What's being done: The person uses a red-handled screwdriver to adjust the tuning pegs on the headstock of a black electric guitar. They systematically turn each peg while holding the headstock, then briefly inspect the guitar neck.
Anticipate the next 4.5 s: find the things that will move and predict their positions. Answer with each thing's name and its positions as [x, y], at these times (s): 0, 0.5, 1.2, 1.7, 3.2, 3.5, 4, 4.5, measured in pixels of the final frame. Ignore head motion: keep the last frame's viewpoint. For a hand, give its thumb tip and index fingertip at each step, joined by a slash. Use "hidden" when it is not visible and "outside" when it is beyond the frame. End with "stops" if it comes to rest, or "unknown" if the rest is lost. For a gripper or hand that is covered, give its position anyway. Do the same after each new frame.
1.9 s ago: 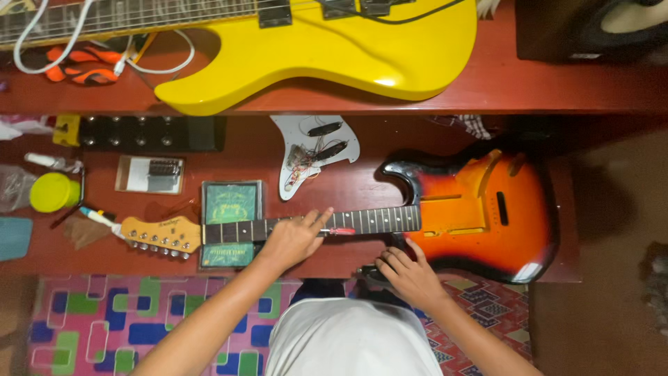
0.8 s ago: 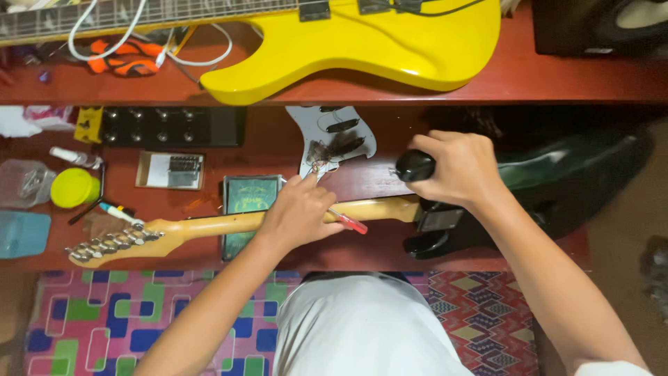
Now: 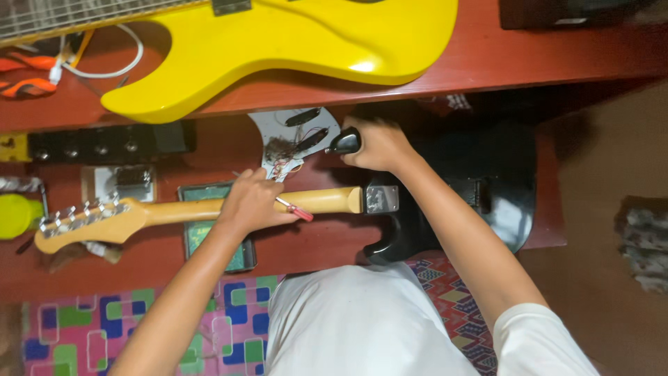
black and sunburst electric guitar: [348, 200] [340, 205] [333, 210] [297, 213] [292, 204] [298, 202] [259, 208] [259, 208]
red-handled screwdriver: [292, 209] [297, 212] [295, 213] [173, 262] [146, 221] [142, 221] [64, 224] [70, 220]
left hand: [302, 219]/[278, 198] [300, 219]/[282, 199] [301, 224]/[280, 203] [164, 260]/[162, 259] [122, 231]/[108, 199] [119, 230]/[106, 198] [6, 233]/[11, 220] [62, 232]/[47, 220]
right hand: [346, 160]/[344, 137] [336, 162]/[335, 135] [344, 171]/[340, 138] [189, 236]/[165, 225] [142, 219]/[148, 219] [139, 218]/[146, 218] [99, 222]/[95, 224] [89, 225]/[81, 217]

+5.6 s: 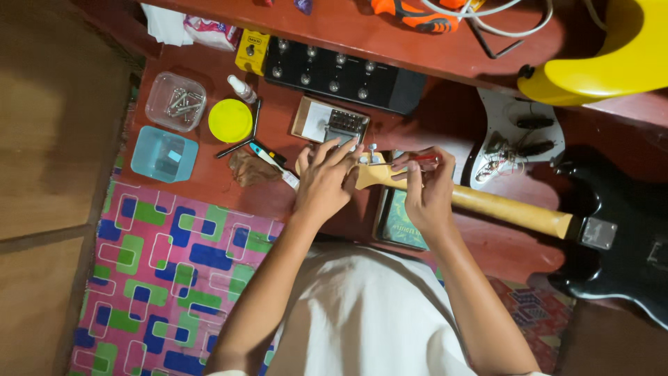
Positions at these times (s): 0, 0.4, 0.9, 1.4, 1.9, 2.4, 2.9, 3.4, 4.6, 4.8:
red-handled screwdriver: [411, 162] [405, 164] [405, 165] [407, 162] [407, 160] [399, 163] [385, 151] stops
left hand: [357, 171]/[361, 154] [363, 145]/[365, 139] [363, 143]/[369, 141] [365, 143]/[369, 140] [363, 145]/[368, 141] [386, 167]/[402, 161] [385, 153]/[393, 148] [393, 162]/[390, 151] [398, 164]/[390, 152] [387, 158]/[391, 149]
right hand: [414, 164]/[422, 151] [409, 165]/[419, 154] [407, 166]/[414, 157] [416, 162]/[421, 153] [413, 164]/[420, 151] [387, 168]/[393, 159] [385, 161]/[405, 133] [379, 165]/[390, 151] [369, 165]/[384, 149] [382, 162]/[406, 134]

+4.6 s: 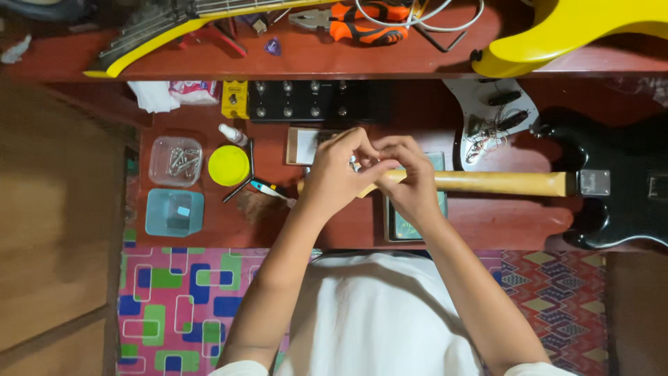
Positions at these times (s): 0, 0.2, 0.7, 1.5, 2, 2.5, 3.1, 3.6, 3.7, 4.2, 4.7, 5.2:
black and sunburst electric guitar: [550, 184] [550, 184] [550, 184] [550, 187] [544, 185] [507, 185] [507, 185] [507, 185] [507, 185] [548, 186] stops
red-handled screwdriver: [373, 161] [374, 158] [378, 163] [392, 168] [450, 163] [339, 197] [243, 216] [358, 215] [376, 202] [403, 174] [395, 169] [386, 174]
left hand: [388, 163]/[379, 154] [377, 160]/[379, 151] [386, 167]/[377, 157] [364, 179]/[360, 176] [352, 178]/[348, 175] [166, 223]/[163, 222] [158, 222]/[157, 218] [245, 207]/[243, 209] [295, 206]/[293, 206] [354, 180]/[352, 179] [346, 180]/[346, 169] [345, 180]/[346, 168]
right hand: [363, 172]/[373, 154] [374, 167]/[389, 136] [370, 170]/[375, 153] [395, 171]/[394, 151] [463, 165]/[453, 156] [353, 192]/[350, 184] [247, 214]/[255, 200] [365, 213]/[367, 212] [385, 200]/[384, 195] [413, 170]/[409, 169] [401, 166]/[396, 167] [387, 173]/[385, 174]

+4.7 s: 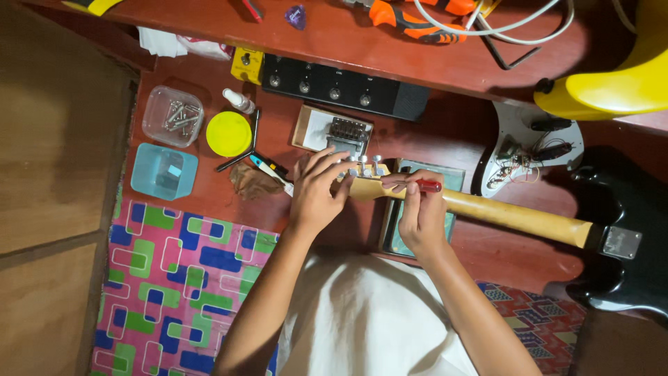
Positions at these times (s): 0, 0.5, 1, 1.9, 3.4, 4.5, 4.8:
red-handled screwdriver: [409, 184] [397, 188] [388, 182] [367, 174] [376, 180] [374, 180] [366, 187]
left hand: [353, 178]/[356, 166] [352, 178]/[356, 165] [351, 176]/[356, 163] [381, 193]/[375, 172] [384, 197]/[382, 177] [370, 193]/[380, 177] [371, 204]/[368, 187]
right hand: [417, 183]/[410, 181] [399, 187]/[396, 188] [395, 184]/[392, 181] [362, 183]/[375, 164] [375, 185]/[379, 172] [370, 189]/[384, 172] [364, 189]/[371, 179]

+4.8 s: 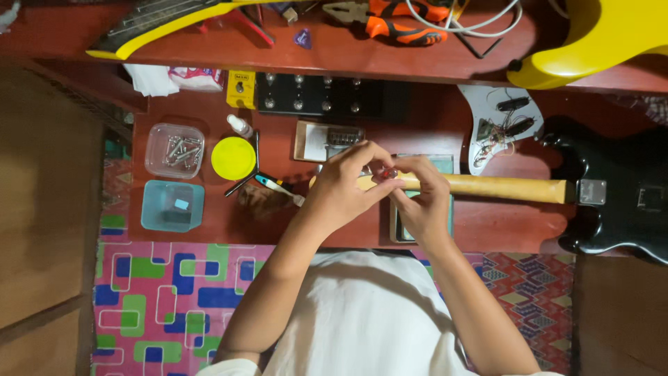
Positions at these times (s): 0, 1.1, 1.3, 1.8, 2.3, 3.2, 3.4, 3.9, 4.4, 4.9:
red-handled screwdriver: [386, 173] [391, 166] [385, 175] [419, 161] [427, 172] [356, 200] [368, 199] [388, 187] [392, 180] [378, 175]
left hand: [395, 186]/[391, 170] [363, 177]/[365, 173] [363, 178]/[364, 175] [371, 175]/[366, 171] [213, 196]/[209, 198] [175, 195]/[173, 197] [281, 209]/[279, 204] [342, 172]/[355, 162] [346, 165]/[351, 160] [340, 160]/[348, 149]
right hand: [381, 178]/[387, 167] [388, 169]/[390, 148] [388, 173]/[391, 163] [438, 159]/[434, 142] [448, 154]/[436, 148] [370, 196]/[365, 192] [379, 197]/[375, 192] [400, 183]/[392, 181] [405, 178]/[397, 176] [382, 168]/[383, 172]

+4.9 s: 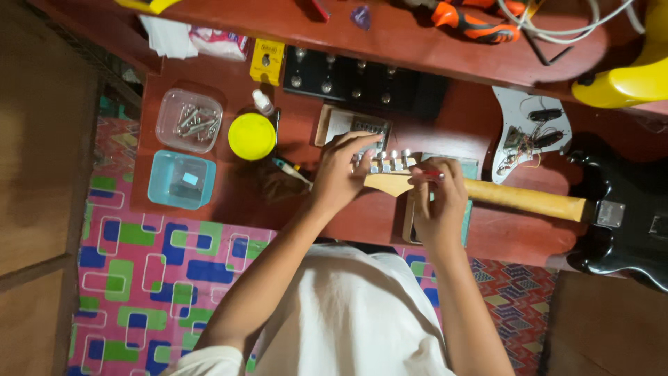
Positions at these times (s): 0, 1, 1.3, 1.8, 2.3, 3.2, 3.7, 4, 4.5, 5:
red-handled screwdriver: [417, 174] [403, 165] [399, 166] [405, 170] [409, 167] [413, 159] [421, 161] [417, 161] [423, 168] [437, 181]
left hand: [374, 153]/[384, 142] [421, 178]/[410, 166] [415, 174]/[418, 163] [431, 176]/[411, 172] [430, 180]/[436, 162] [422, 165]/[432, 160] [430, 166]/[434, 152] [430, 166]/[437, 153] [408, 173]/[413, 160] [374, 176]/[377, 172]
right hand: [424, 168]/[423, 172] [393, 174]/[410, 138] [391, 176]/[398, 162] [396, 177]/[403, 155] [399, 170]/[410, 156] [402, 172]/[422, 157] [412, 170]/[421, 157] [411, 167]/[423, 151] [411, 175]/[412, 165] [433, 179]/[434, 169]

